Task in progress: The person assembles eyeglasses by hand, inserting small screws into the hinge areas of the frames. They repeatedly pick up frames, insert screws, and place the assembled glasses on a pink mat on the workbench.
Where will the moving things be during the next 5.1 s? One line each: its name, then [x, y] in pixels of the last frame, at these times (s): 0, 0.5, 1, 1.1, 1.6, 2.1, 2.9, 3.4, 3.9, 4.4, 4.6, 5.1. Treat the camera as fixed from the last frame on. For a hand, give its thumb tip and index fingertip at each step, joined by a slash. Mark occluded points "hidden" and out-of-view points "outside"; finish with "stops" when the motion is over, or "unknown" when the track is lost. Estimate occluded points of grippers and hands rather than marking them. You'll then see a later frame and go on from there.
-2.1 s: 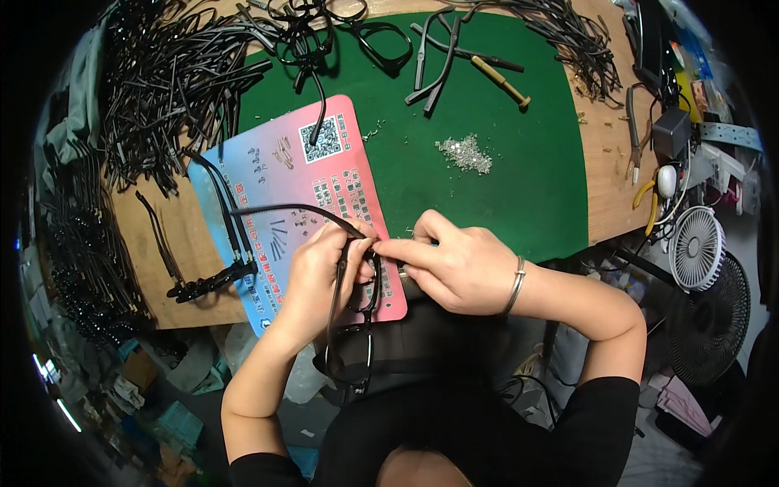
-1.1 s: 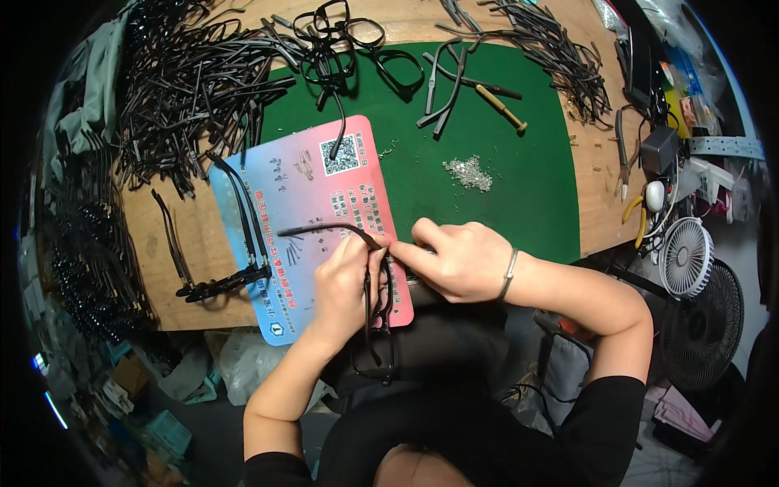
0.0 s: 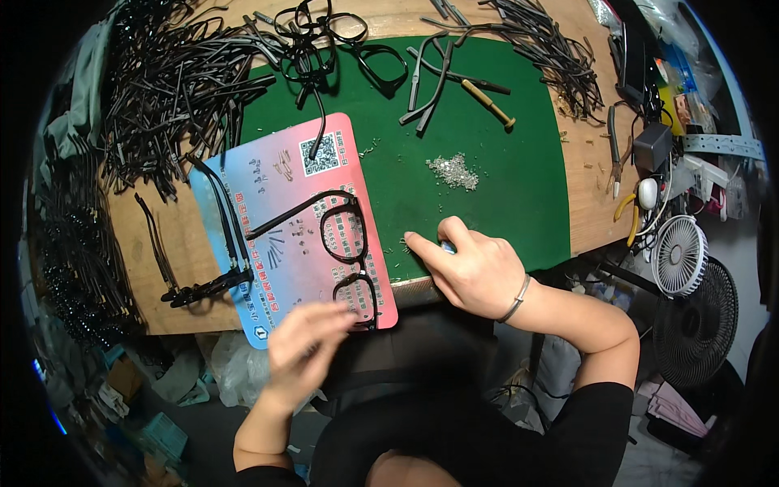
black eyeglass frame: [357, 264] [352, 244] [349, 245] [349, 245] [351, 243] [349, 244] [338, 267] [242, 345] [213, 297] stops
small brass screwdriver with blue cap: [447, 247] [430, 256] [446, 266] [444, 266] [429, 297] [417, 299] [425, 272] [423, 267] [434, 265] [431, 270] [450, 250] [505, 204]
black temple arm: hidden [367, 366] [314, 373] [316, 377] [316, 366] [331, 374] [272, 246] [203, 342] hidden hidden hidden hidden
black temple arm: hidden hidden hidden hidden hidden hidden hidden hidden hidden hidden [287, 195] [292, 248]
left hand: [341, 328]/[353, 315] [370, 321]/[373, 312] [358, 319]/[355, 318] [358, 319]/[357, 318] [364, 312]/[357, 308] [364, 310]/[361, 310] [395, 314]/[381, 300] [293, 337]/[281, 325] [307, 196]/[300, 185] [267, 121]/[254, 94] [289, 225]/[287, 211] [309, 251]/[308, 221]
right hand: [440, 266]/[416, 238] [436, 273]/[405, 249] [438, 286]/[413, 263] [436, 287]/[412, 263] [427, 317]/[391, 304] [406, 320]/[385, 305] [429, 293]/[413, 259] [430, 281]/[415, 254] [432, 278]/[423, 255] [430, 284]/[422, 261] [458, 261]/[449, 244] [557, 137]/[562, 130]

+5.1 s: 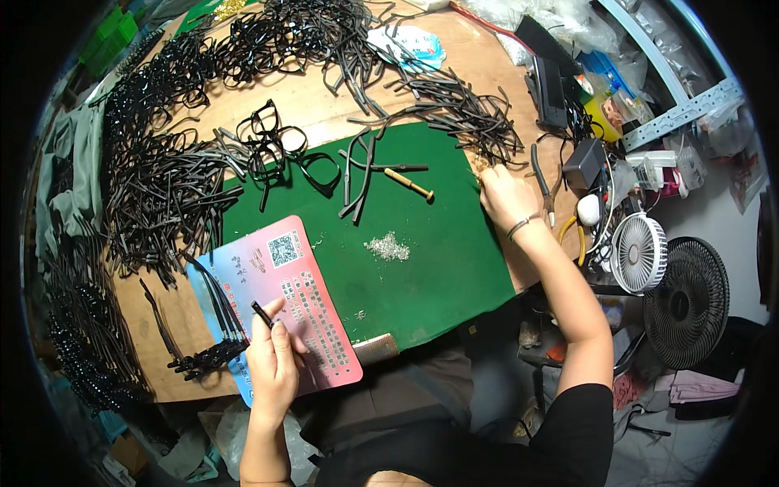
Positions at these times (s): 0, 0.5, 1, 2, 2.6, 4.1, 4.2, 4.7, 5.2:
small brass screwdriver with blue cap: [436, 264] [471, 220] [436, 250] [399, 333] [396, 326] [421, 293] [417, 294] [389, 316] [360, 339]
black temple arm: [270, 324] [351, 345] [361, 357] [344, 409] [348, 407] [336, 346] stops
small brass hinge piece: hidden [444, 249] [413, 266] [376, 358] [365, 347] [336, 330] [336, 328] [341, 325] [343, 324]
left hand: [283, 325]/[280, 302] [355, 352]/[356, 322] [370, 355]/[373, 335] [369, 372]/[383, 360] [367, 366]/[381, 362] [336, 348]/[336, 326] [336, 344]/[337, 325] [340, 339]/[338, 322] [341, 338]/[337, 319]
right hand: [484, 190]/[487, 183] [470, 230]/[475, 222] [422, 264]/[431, 258] [389, 350]/[387, 340] [372, 353]/[375, 345] [414, 307]/[395, 283] [413, 307]/[393, 283] [371, 356]/[354, 336] [361, 345]/[346, 334]

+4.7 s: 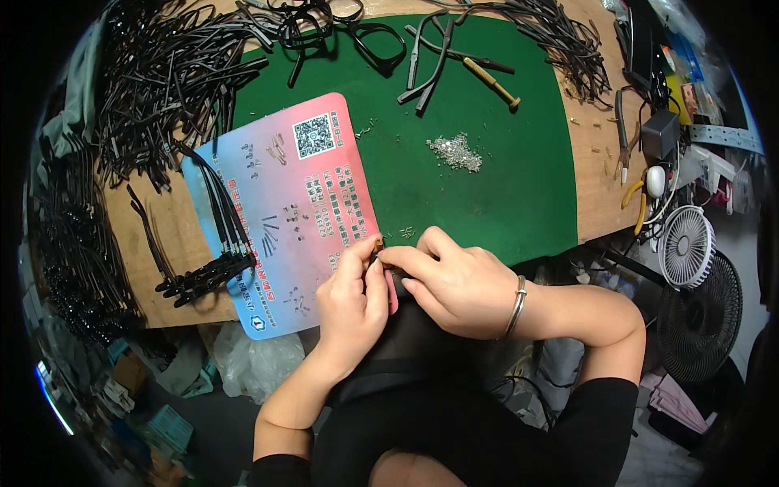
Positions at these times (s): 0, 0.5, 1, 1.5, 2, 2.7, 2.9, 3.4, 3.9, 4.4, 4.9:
small brass screwdriver with blue cap: [443, 239] [402, 263] [431, 253] [458, 244] [464, 240] [476, 233] [480, 223] [491, 229] [484, 223] [452, 240] [483, 213]
black temple arm: [370, 262] [374, 262] [375, 248] hidden hidden [410, 301] [417, 295] [414, 290] [410, 287] [415, 289] [373, 264]
black temple arm: [433, 78] [433, 78] [433, 78] [436, 24] [396, 293] [422, 336] [427, 333] [424, 320] [424, 304] [427, 280] [385, 251]
small brass hinge piece: [379, 241] [381, 240] [378, 231] hidden hidden [413, 286] [421, 280] [416, 275] [415, 274] [412, 286] [376, 258]
left hand: [375, 260]/[376, 236] [376, 258]/[376, 233] [373, 249]/[373, 225] [436, 40]/[417, 21] [396, 237]/[400, 236] [436, 289]/[446, 266] [441, 286]/[451, 261] [438, 279]/[449, 256] [434, 283]/[449, 263] [416, 287]/[432, 257] [378, 259]/[388, 231]
right hand: [414, 287]/[396, 259] [404, 271]/[383, 254] [417, 286]/[403, 253] [450, 262]/[441, 229] [566, 121]/[572, 122] [437, 247]/[440, 244] [434, 241]/[443, 238] [437, 242]/[455, 239] [440, 248]/[446, 241] [438, 263]/[443, 229] [466, 228]/[455, 193]

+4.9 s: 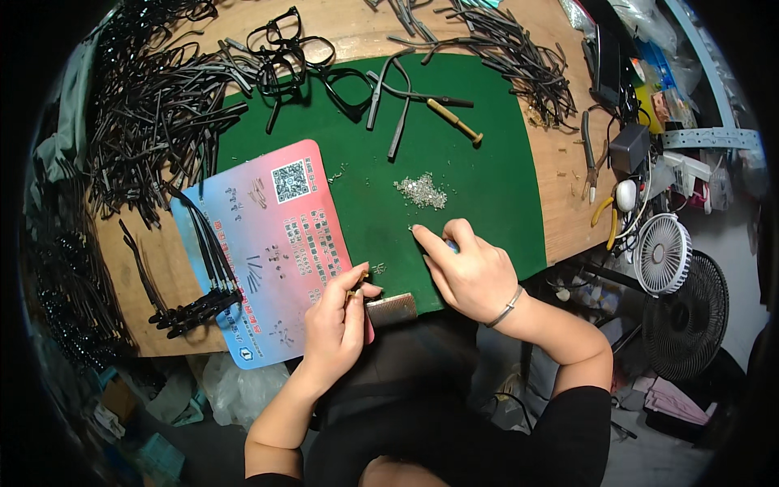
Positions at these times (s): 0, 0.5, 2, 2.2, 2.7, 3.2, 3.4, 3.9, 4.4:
black eyeglass frame: [347, 91] [347, 91] [347, 91] [347, 91] [347, 91] [343, 113] [362, 203] [361, 329] [363, 333]
small brass screwdriver with blue cap: [452, 246] [449, 245] [377, 288] [373, 299] [400, 247] [346, 78] [395, 186] [390, 330] [418, 304]
black temple arm: [349, 298] [337, 306] hidden hidden [329, 351] [311, 320] [305, 327] [319, 358] [341, 343]
black temple arm: [360, 286] [351, 294] [354, 292] [352, 287] [339, 341] [277, 348] [271, 270] [247, 295] [279, 307]
small brass hinge piece: [352, 292] [337, 298] hidden hidden hidden hidden hidden hidden hidden
left hand: [355, 293]/[362, 267] [353, 294]/[358, 270] [355, 288]/[356, 261] [350, 285]/[351, 256] [316, 293]/[320, 266] [321, 303]/[330, 291] [306, 274]/[309, 276] [313, 280]/[311, 273] [330, 277]/[331, 271]
right hand: [437, 261]/[424, 229] [436, 260]/[419, 228] [374, 295]/[361, 280] [389, 310]/[374, 284] [382, 262]/[396, 242] [329, 111]/[336, 100] [372, 235]/[368, 215] [384, 349]/[376, 336] [405, 325]/[400, 299]

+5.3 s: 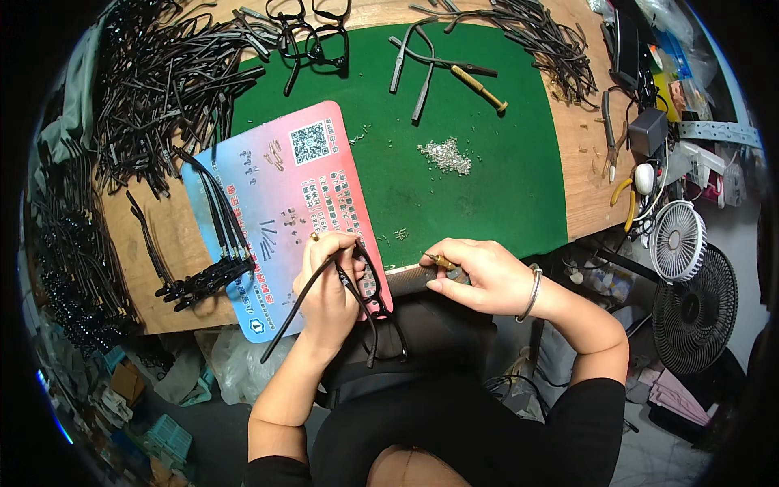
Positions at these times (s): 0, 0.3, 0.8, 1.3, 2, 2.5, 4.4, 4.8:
black eyeglass frame: [380, 304] [380, 305] [370, 305] [370, 308] [366, 315] [368, 312] [334, 233] [333, 232]
small brass screwdriver with blue cap: [447, 265] [445, 267] [458, 240] [450, 249] [419, 246] [415, 246] [418, 246] [444, 257]
black temple arm: [368, 314] [382, 313] [365, 324] [371, 322] [354, 320] [364, 321] [337, 377] [334, 366]
black temple arm: [304, 292] [333, 311] [323, 314] [326, 304] [294, 234] [307, 256] [261, 166] [259, 153]
left hand: [346, 246]/[348, 238] [348, 250]/[354, 236] [350, 252]/[353, 243] [348, 250]/[355, 242] [358, 246]/[360, 240] [359, 249]/[359, 240] [361, 308]/[358, 302] [358, 300]/[350, 297]
right hand: [433, 286]/[430, 264] [435, 286]/[431, 262] [445, 263]/[427, 234] [449, 267]/[417, 241] [407, 273]/[379, 252] [408, 271]/[379, 247] [425, 258]/[396, 237] [427, 279]/[402, 264]

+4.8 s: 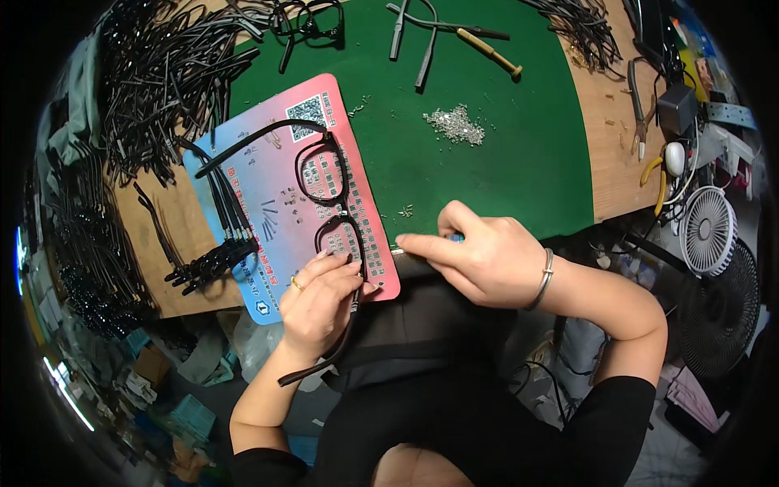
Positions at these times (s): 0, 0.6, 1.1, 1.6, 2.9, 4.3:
black eyeglass frame: [337, 211] [346, 209] [349, 207] [350, 205] [224, 267] [224, 267]
small brass screwdriver with blue cap: [456, 237] [416, 266] [411, 258] [407, 260] [451, 215] hidden
black temple arm: [337, 351] [324, 342] [326, 347] [326, 345] hidden hidden
left hand: [366, 282]/[356, 279] [364, 281]/[358, 281] [368, 280]/[359, 279] [370, 279]/[360, 279] [285, 127]/[273, 115] [343, 257]/[342, 221]
right hand: [438, 261]/[410, 244] [398, 296]/[378, 275] [411, 282]/[389, 262] [411, 281]/[390, 262] [440, 228]/[433, 207] [569, 60]/[571, 62]

